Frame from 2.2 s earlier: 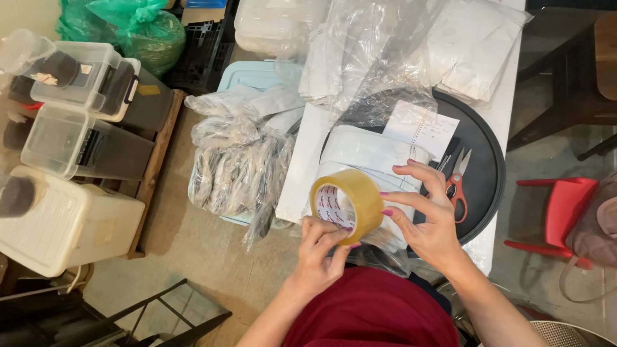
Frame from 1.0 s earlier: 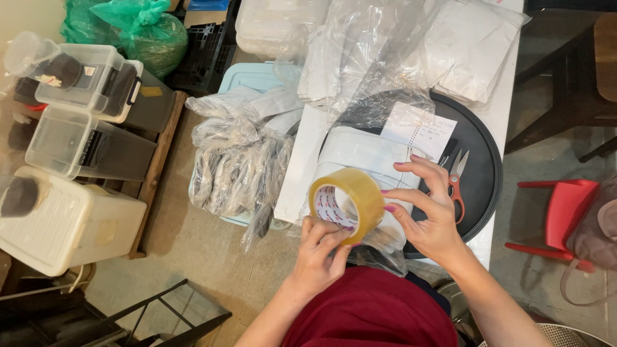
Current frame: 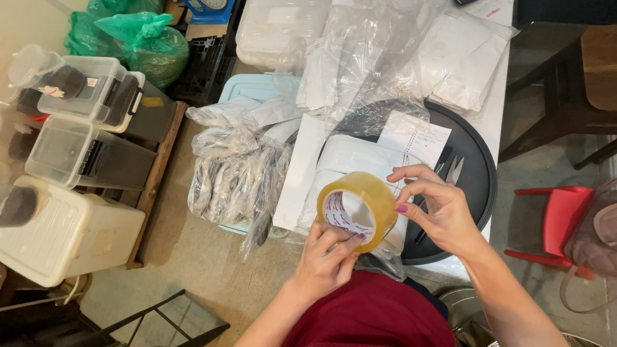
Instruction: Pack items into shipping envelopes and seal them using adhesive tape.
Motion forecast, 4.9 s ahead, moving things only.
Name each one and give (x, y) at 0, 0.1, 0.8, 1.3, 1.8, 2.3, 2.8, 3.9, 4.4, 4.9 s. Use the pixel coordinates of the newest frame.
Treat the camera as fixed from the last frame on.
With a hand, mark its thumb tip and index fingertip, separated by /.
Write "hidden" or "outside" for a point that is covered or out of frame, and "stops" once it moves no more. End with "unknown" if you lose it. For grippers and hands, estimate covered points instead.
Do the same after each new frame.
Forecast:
roll of clear yellowish tape: (358, 211) (358, 209) (357, 201) (388, 213) (416, 226) (506, 248) (551, 256) (517, 253) (541, 285) (561, 311)
thick plastic bag of two stacks of white envelopes: (359, 164) (359, 164) (359, 164) (359, 164) (359, 164) (359, 164) (350, 220) (336, 194) (351, 211) (352, 208)
left hand: (354, 244)/(358, 241) (355, 242)/(358, 238) (362, 231)/(358, 226) (396, 244)/(387, 239) (412, 244)/(405, 241) (312, 268)/(342, 252) (312, 217)/(314, 222) (330, 286)/(365, 250) (351, 205)/(351, 205) (383, 235)/(406, 225)
right hand: (398, 204)/(399, 207) (398, 200)/(399, 207) (390, 208)/(397, 167) (429, 199)/(418, 207) (443, 233)/(439, 235) (563, 239)/(562, 238) outside/(610, 256) (587, 273)/(558, 263) unknown

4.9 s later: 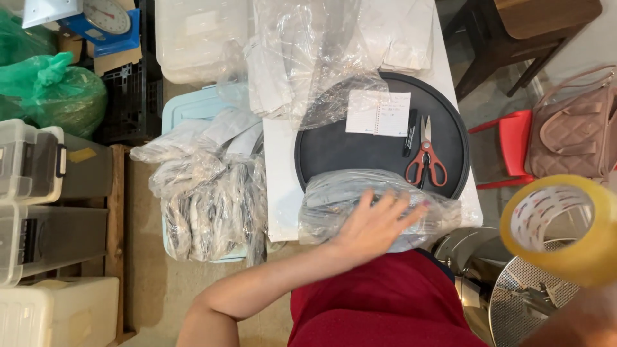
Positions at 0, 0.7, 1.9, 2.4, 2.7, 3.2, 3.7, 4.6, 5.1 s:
roll of clear yellowish tape: (564, 229) (387, 236) (357, 288) (362, 284) (363, 281) (362, 282) (359, 286) (355, 292) (274, 283)
red-handled scissors: (426, 154) (426, 154) (426, 154) (426, 154) (426, 154) (422, 151) (511, 219) (424, 236) (460, 131)
thick plastic bag of two stacks of white envelopes: (376, 207) (358, 204) stops
left hand: (403, 220)/(424, 203) (400, 302)/(372, 217) (382, 269)/(368, 251) (386, 260)/(369, 250) (385, 256)/(371, 243) (383, 256)/(369, 240) (378, 258)/(366, 247) (373, 270)/(368, 252) (288, 271)/(300, 243)
right hand: (559, 242)/(595, 216) (430, 183)/(430, 186) (373, 172)/(376, 165) (357, 168)/(363, 153) (382, 143)/(395, 142) (414, 171)/(438, 169) (547, 235)/(481, 241) (448, 256)/(456, 246) (470, 158)/(474, 161)

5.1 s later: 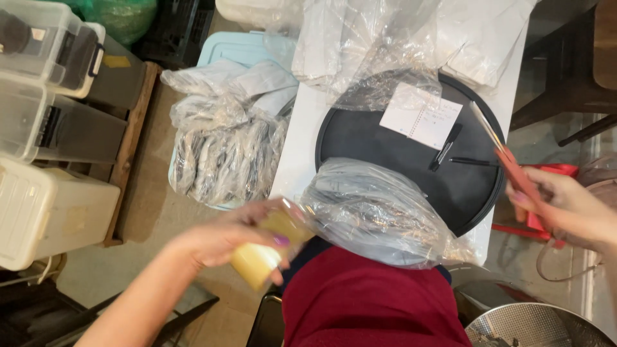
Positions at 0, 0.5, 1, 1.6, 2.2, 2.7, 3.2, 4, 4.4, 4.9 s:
roll of clear yellowish tape: (264, 253) (264, 109) (297, 101) stops
red-handled scissors: (509, 164) (457, 169) stops
thick plastic bag of two stacks of white envelopes: (384, 214) (384, 214) (384, 214) (372, 207) (375, 213) (382, 139) (393, 135) (371, 161) (370, 169) (370, 169)
flat plastic bag of white envelopes: (479, 40) (479, 40) (479, 40) (479, 40) (479, 40) (479, 40) (479, 40) (479, 40) (479, 40) (494, 5)
left hand: (282, 246)/(302, 222) (288, 123)/(286, 101) (314, 120)/(316, 84) (311, 138)/(305, 114) (337, 159)/(337, 185) (339, 146)/(324, 115) (363, 122)/(343, 107) (342, 125)/(328, 131) (376, 104)/(379, 86) (432, 12)/(413, 16)
right hand: (507, 196)/(509, 201) (443, 189)/(469, 192) (493, 206)/(499, 198) (331, 218)/(356, 159) (413, 186)/(401, 201) (419, 167)/(439, 141) (426, 137)/(441, 134) (419, 150)/(427, 165) (490, 60)/(518, 55) (491, 13)/(515, 31)

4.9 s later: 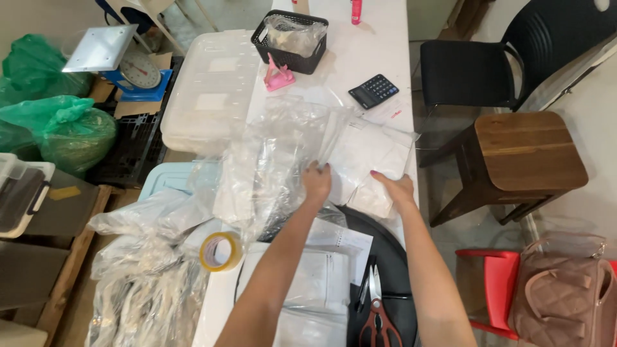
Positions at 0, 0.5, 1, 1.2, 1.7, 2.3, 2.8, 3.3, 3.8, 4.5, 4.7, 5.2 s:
thick plastic bag of two stacks of white envelopes: (304, 299) (304, 299) (304, 299) (304, 299) (304, 299) (304, 299) (304, 299) (295, 313) (239, 295) (274, 312) (289, 309) (292, 331)
flat plastic bag of white envelopes: (368, 164) (370, 162) (415, 163) (462, 166) (349, 225) (372, 158) stops
left hand: (329, 162)/(317, 162) (343, 146)/(316, 156) (374, 164)/(350, 157) (386, 177)/(361, 144) (281, 213)/(294, 218) (321, 166)/(311, 159) (231, 282)/(224, 273) (230, 303)/(248, 306) (195, 289)/(217, 291) (199, 314)/(220, 289) (207, 301)/(226, 289) (201, 305)/(228, 298)
right hand: (367, 170)/(398, 174) (372, 180)/(397, 173) (418, 192)/(438, 168) (485, 222)/(519, 188) (401, 222)/(376, 217) (401, 181)/(408, 177) (364, 273)/(368, 269) outside/(315, 320) outside (288, 341)/(295, 333) (333, 332)/(329, 330) outside

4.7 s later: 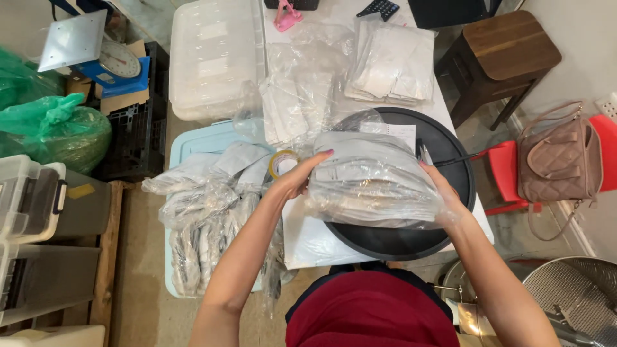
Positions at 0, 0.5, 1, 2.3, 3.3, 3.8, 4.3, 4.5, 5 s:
thick plastic bag of two stacks of white envelopes: (371, 181) (388, 182) (381, 182) (383, 190) stops
left hand: (331, 153)/(325, 165) (342, 136)/(337, 159) (365, 193)/(337, 179) (408, 196)/(401, 175) stops
right hand: (426, 166)/(415, 177) (437, 164)/(421, 182) (412, 178)/(419, 168) (362, 197)/(360, 182) (431, 175)/(434, 160) stops

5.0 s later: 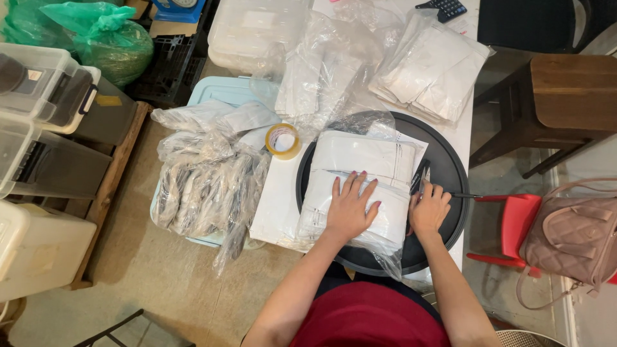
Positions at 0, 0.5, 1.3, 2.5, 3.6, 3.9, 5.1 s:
thick plastic bag of two stacks of white envelopes: (360, 193) (364, 190) (339, 55) stops
flat plastic bag of white envelopes: (431, 67) (431, 67) (431, 67) (439, 59) (359, 179) stops
left hand: (379, 202)/(376, 181) (337, 166)/(320, 148) (322, 28)/(297, 33) (440, 33)/(407, 32) (347, 214)/(332, 215) (343, 235)/(347, 230) (360, 206)/(361, 210)
right hand: (418, 195)/(425, 182) (417, 189)/(422, 190) (364, 30)/(384, 49) (460, 60)/(466, 79) (352, 132)/(361, 129) (376, 164)/(381, 151) (380, 225)/(384, 223)

